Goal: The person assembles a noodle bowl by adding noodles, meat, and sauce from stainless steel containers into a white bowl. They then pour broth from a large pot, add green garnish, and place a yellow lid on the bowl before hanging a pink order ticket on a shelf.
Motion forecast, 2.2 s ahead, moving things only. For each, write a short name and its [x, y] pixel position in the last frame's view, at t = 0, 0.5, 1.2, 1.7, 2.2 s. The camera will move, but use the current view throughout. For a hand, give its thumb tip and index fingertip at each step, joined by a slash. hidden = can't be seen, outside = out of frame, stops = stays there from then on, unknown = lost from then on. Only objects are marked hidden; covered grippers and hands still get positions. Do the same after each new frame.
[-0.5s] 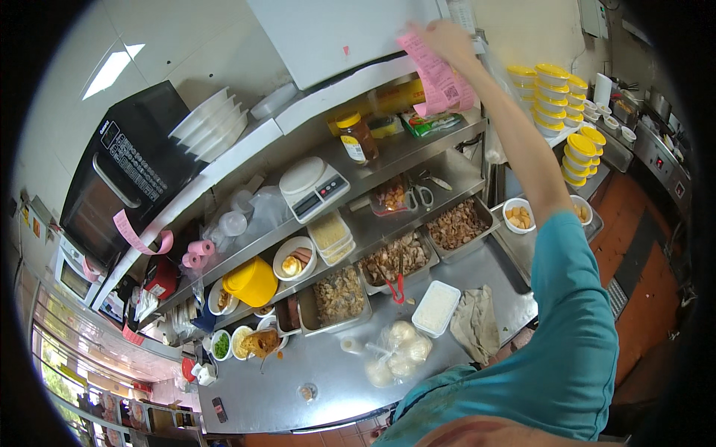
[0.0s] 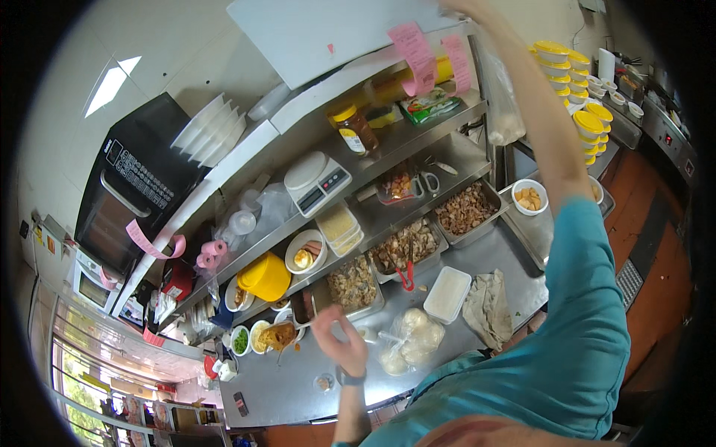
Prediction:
white microwave door: [333, 31] [223, 82] [251, 130] stops
white bowl with yellow lid: hidden [334, 23] hidden hidden [529, 294]
left hand: [342, 320]/[339, 315] [353, 191]/[227, 181] [321, 288]/[295, 277] [327, 311]/[310, 303] [275, 202]/[261, 187]
right hand: outside [364, 2]/[364, 6] outside [573, 128]/[559, 127] [548, 302]/[546, 305]

